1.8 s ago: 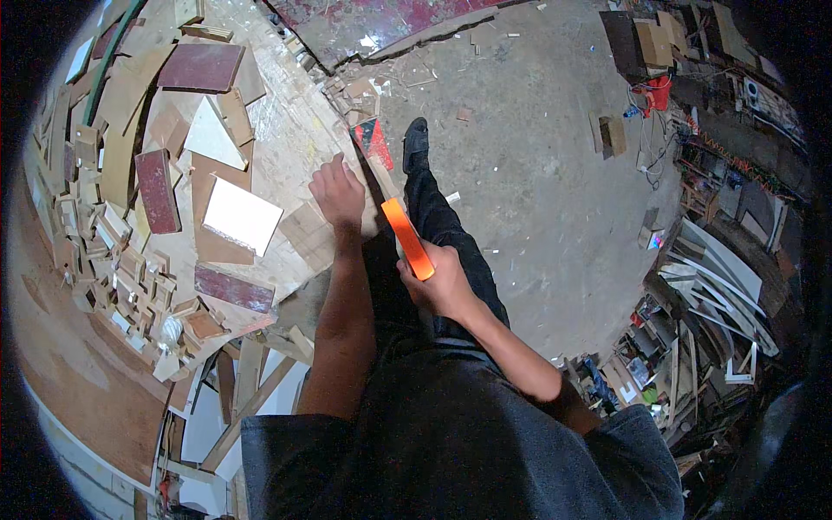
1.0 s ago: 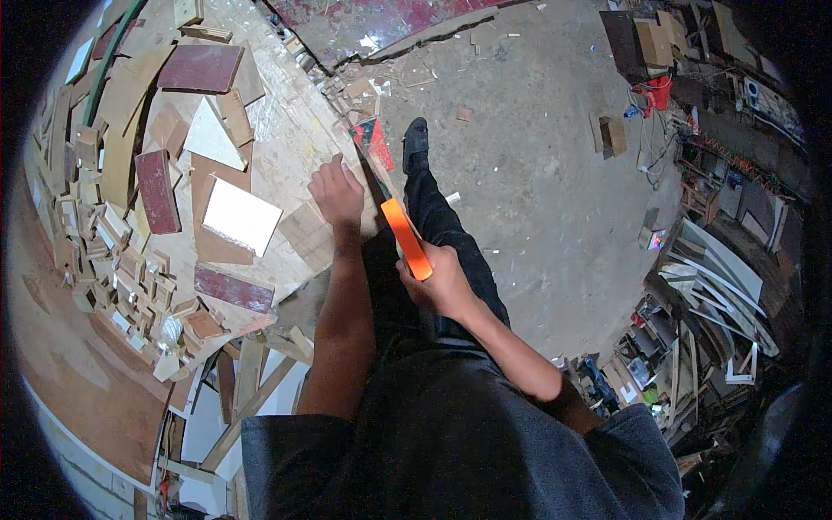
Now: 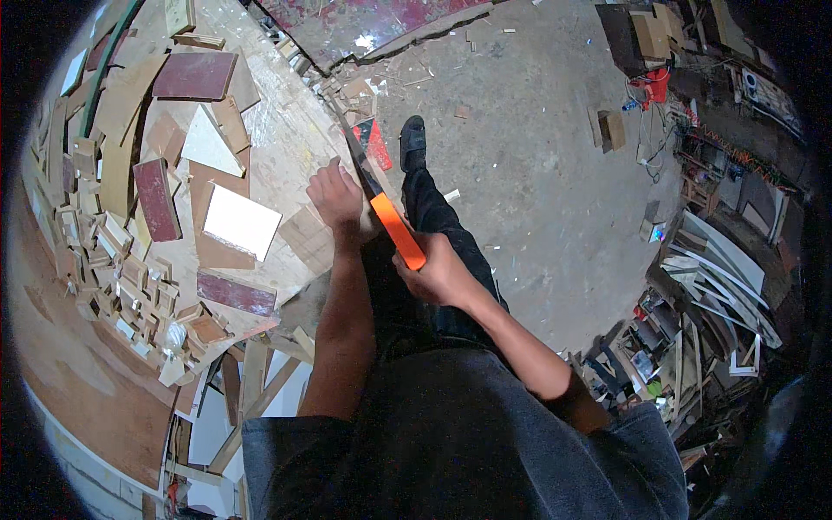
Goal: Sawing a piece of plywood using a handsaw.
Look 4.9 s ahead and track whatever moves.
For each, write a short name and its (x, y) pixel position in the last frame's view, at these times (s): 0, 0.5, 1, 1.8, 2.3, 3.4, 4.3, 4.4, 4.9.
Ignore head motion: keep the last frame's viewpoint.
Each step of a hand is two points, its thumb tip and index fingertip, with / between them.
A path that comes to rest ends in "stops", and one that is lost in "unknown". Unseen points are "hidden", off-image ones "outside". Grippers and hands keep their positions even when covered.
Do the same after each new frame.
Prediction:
orange-handled handsaw: (377, 196) (365, 181) (380, 174) (387, 162) (401, 187) (399, 168) (404, 192) (411, 201) (396, 189)
right hand: (395, 258)/(405, 257) (375, 238)/(380, 233) (384, 218)/(401, 219) (386, 203)/(414, 202) (405, 246)/(428, 243) (395, 186)/(403, 192) (413, 193)/(418, 214) (422, 199)/(425, 218) (395, 196)/(403, 214)

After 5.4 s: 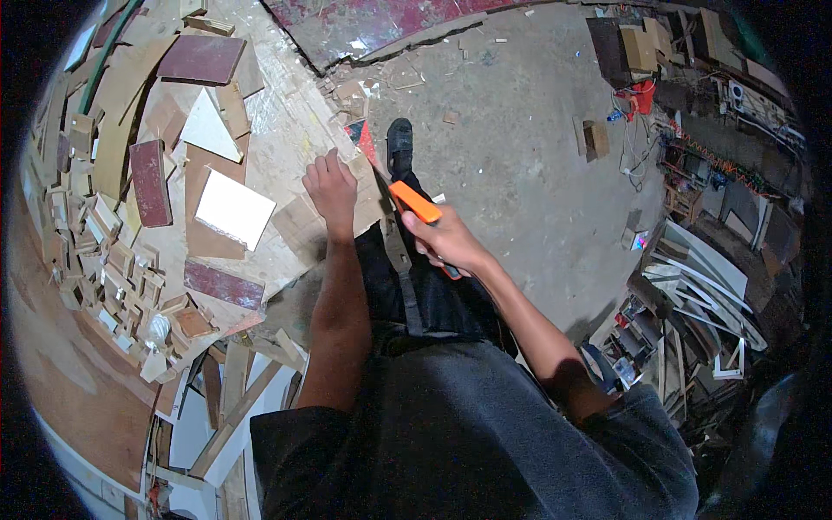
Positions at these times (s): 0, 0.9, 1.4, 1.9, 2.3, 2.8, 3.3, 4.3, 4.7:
orange-handled handsaw: (398, 194) (435, 192) (416, 177) (466, 168) (441, 173) (463, 139) (473, 138) (480, 129) (463, 129)
left hand: (342, 162)/(335, 148) (338, 160)/(334, 149) (357, 162)/(352, 150) (366, 153)/(360, 143) (368, 142)/(362, 138) (368, 199)/(334, 159) (368, 166)/(341, 155) (363, 157)/(351, 153) (372, 160)/(353, 153)
right hand: (406, 214)/(413, 231) (444, 209)/(446, 229) (417, 198)/(420, 207) (461, 185)/(465, 202) (448, 195)/(452, 197) (464, 159)/(468, 164) (473, 152)/(479, 163) (481, 145)/(486, 155) (463, 151)/(468, 154)

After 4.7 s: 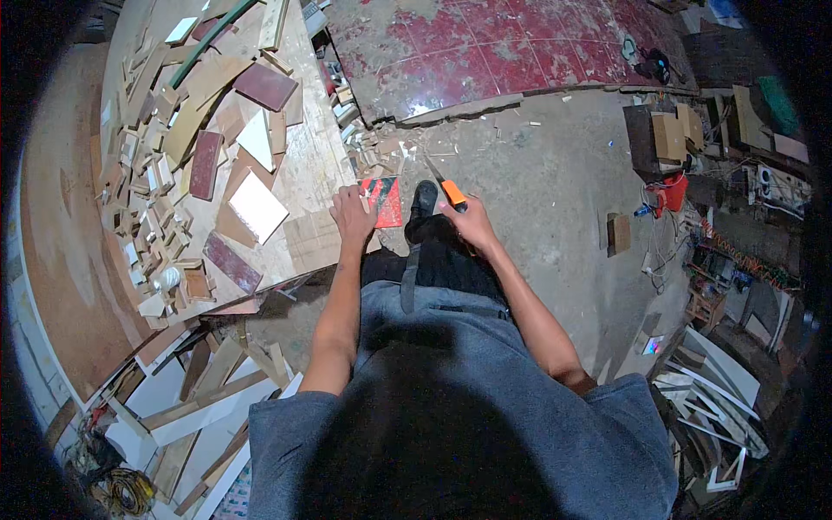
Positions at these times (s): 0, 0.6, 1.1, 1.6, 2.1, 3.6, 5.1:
orange-handled handsaw: (446, 186) (381, 194) (388, 188) (415, 192) (416, 189) (384, 190) (396, 190)
left hand: (373, 202)/(360, 192) (369, 218)/(333, 197) unknown
right hand: (440, 204)/(448, 209) (364, 199)/(373, 195) (374, 194)/(373, 194) (406, 204)/(413, 201) (402, 206)/(407, 205) (373, 206)/(381, 203) (385, 208)/(390, 204)

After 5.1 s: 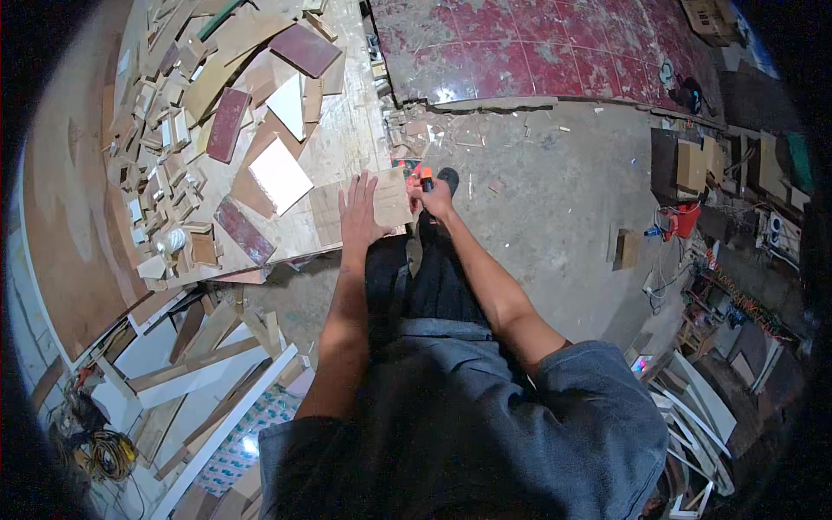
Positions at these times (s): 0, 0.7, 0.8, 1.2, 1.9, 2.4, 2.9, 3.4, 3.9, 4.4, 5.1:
orange-handled handsaw: (425, 177) (423, 187) (426, 188) (419, 186) (419, 187) (436, 177) (416, 189) (417, 191) (417, 192) (423, 191) (396, 199)
left hand: (392, 232)/(373, 178) (392, 233)/(369, 177) (394, 232)/(372, 174) (393, 233)/(369, 174) (392, 232)/(370, 174) (393, 206)/(366, 169) (385, 178)/(378, 166) (380, 166)/(379, 160) stops
right hand: (411, 194)/(416, 190) (408, 195)/(413, 194) (410, 195)/(414, 195) (403, 199)/(408, 199) (406, 202)/(408, 199) (425, 184)/(429, 195) (403, 204)/(407, 209) (404, 208)/(408, 211) (405, 207)/(408, 212) (410, 204)/(418, 213) (381, 243)/(395, 250)

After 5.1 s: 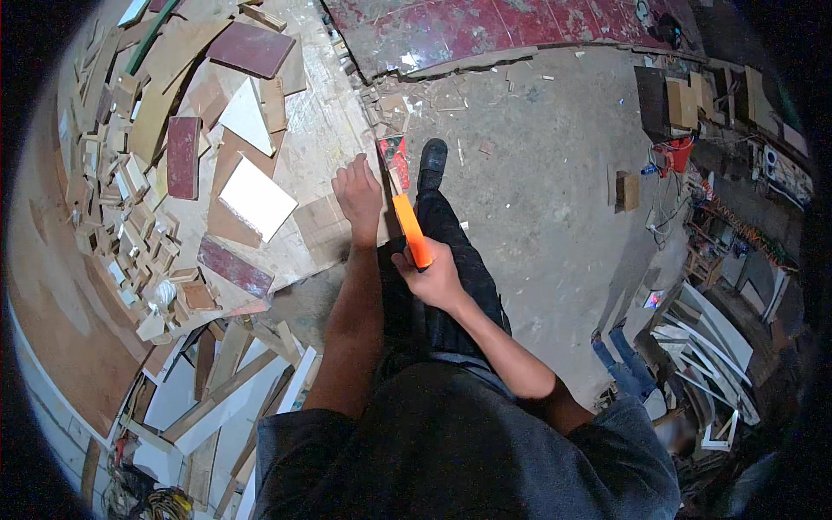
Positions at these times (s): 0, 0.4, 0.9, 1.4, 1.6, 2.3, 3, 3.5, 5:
orange-handled handsaw: (400, 203) (393, 199) (410, 180) (399, 189) (412, 188) (400, 185) (396, 178) (411, 196) (420, 211)
right hand: (395, 257)/(413, 263) (387, 257)/(403, 261) (406, 208)/(420, 222) (395, 211)/(427, 220) (416, 200)/(442, 209) (392, 201)/(416, 210) (387, 189)/(407, 194) (410, 211)/(435, 218) (423, 223)/(446, 229)

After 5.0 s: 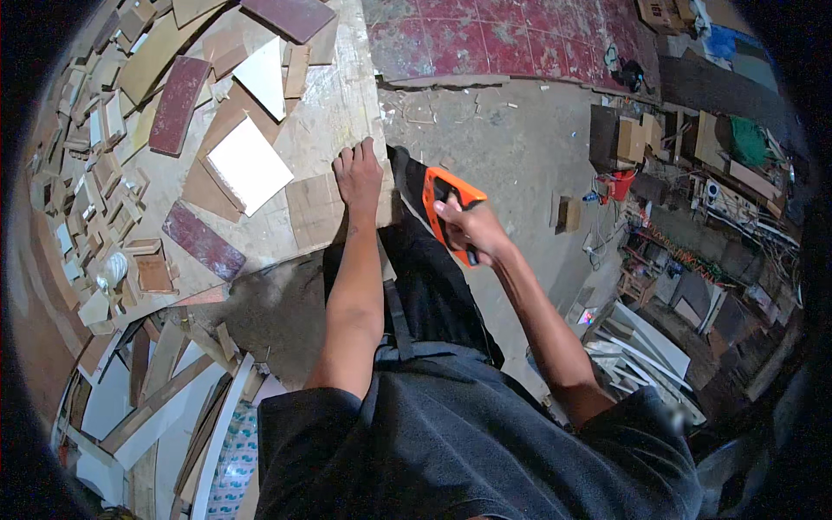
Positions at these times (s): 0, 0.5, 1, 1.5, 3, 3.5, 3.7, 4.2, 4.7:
orange-handled handsaw: (433, 196) (436, 212) (414, 194) (434, 222) (427, 222) (459, 174) (441, 165) (445, 171) (465, 183)
light brown rectangular plywood piece: (341, 205) (343, 206) (341, 205) (341, 208) (341, 205) (342, 199) (339, 201) (374, 222) (406, 207)
left hand: (371, 153)/(371, 143) (371, 156)/(371, 142) (368, 151)/(367, 142) (366, 151)/(363, 142) (359, 163)/(353, 147) (340, 220)/(290, 237) (334, 226)/(290, 244) (352, 265)/(350, 258) (369, 268)/(380, 262)
right hand: (434, 207)/(454, 215) (430, 238)/(454, 243) (402, 227)/(423, 233) (427, 272)/(455, 276) (422, 245)/(435, 251) (445, 195)/(456, 200) (439, 187)/(449, 188) (433, 169)/(441, 186) (441, 190)/(437, 184)

